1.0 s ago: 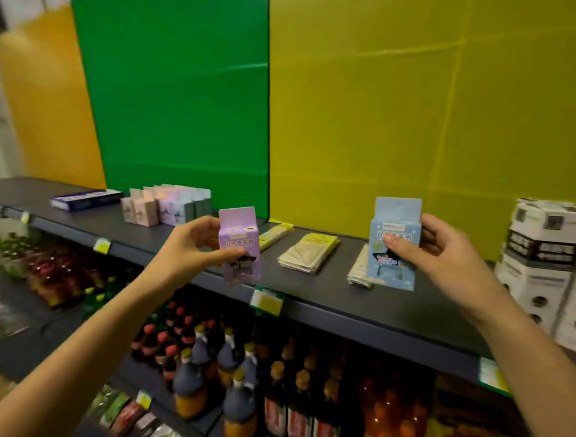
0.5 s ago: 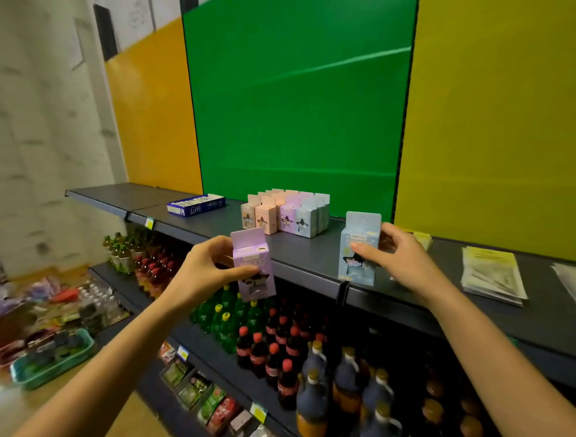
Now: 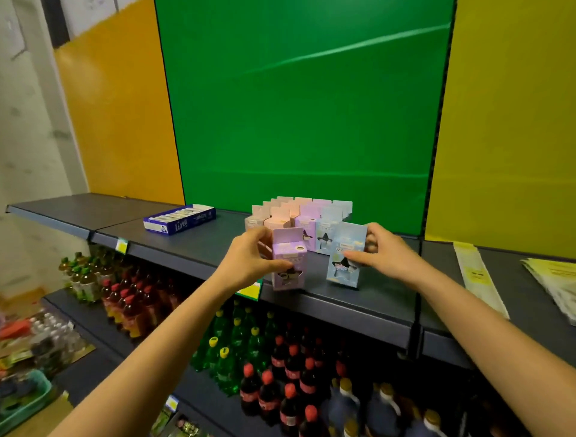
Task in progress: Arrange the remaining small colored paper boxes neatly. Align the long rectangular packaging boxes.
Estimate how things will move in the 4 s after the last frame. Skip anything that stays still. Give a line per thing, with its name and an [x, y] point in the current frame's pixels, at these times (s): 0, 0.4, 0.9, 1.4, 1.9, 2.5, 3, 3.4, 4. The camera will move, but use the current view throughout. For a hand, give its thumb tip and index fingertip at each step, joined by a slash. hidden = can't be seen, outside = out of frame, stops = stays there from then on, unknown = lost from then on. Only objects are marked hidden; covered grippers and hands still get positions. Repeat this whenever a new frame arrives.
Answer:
small purple paper box: [289, 260] [300, 242] [302, 237] [294, 233] [294, 232] [294, 232] [294, 232] [294, 232] hidden
small light blue paper box: [347, 256] [327, 245] [321, 237] [317, 236] [316, 236] [316, 236] [316, 236] [316, 236] hidden
left hand: [292, 262]/[281, 243] [299, 240]/[291, 223] [298, 232]/[300, 205] [288, 217]/[292, 193] [251, 200]/[271, 212] [258, 193]/[279, 209] [263, 193]/[277, 208] [255, 186]/[257, 184] outside
right hand: [341, 254]/[349, 233] [325, 241]/[331, 222] [321, 235]/[329, 216] [317, 231]/[326, 216] [345, 208]/[333, 217] [359, 200]/[350, 217] [354, 203]/[356, 215] [408, 250]/[409, 235] unknown

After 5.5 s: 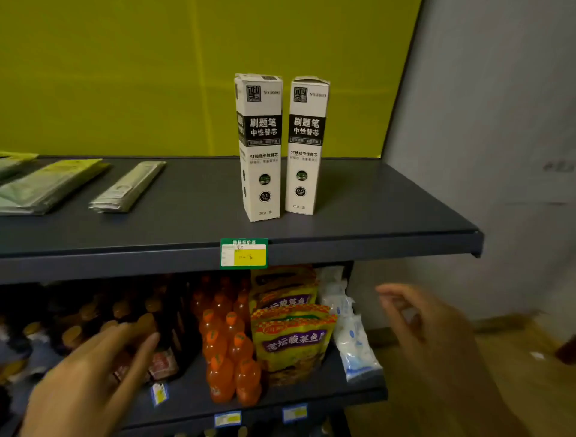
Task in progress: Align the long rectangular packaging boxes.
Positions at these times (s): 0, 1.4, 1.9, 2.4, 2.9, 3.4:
tall white pen refill box: [262, 149] [253, 150] [294, 157] [331, 152] [295, 149] [256, 151]
tall white pen refill box: [306, 146] [293, 148] [333, 154] [367, 150] [329, 146] [290, 148]
tall white pen refill box: [240, 142] [240, 142] [240, 142] [267, 141] [255, 149] [218, 150]
left hand: [166, 348]/[173, 336] [258, 209]/[257, 183] [296, 211]/[294, 186] [271, 186]/[247, 172] [260, 193]/[261, 167] [225, 200]/[230, 174]
right hand: [377, 301]/[370, 288] [289, 197]/[286, 167] [298, 207]/[304, 173] [332, 195]/[337, 168] [299, 192]/[303, 165] [264, 199]/[264, 168]

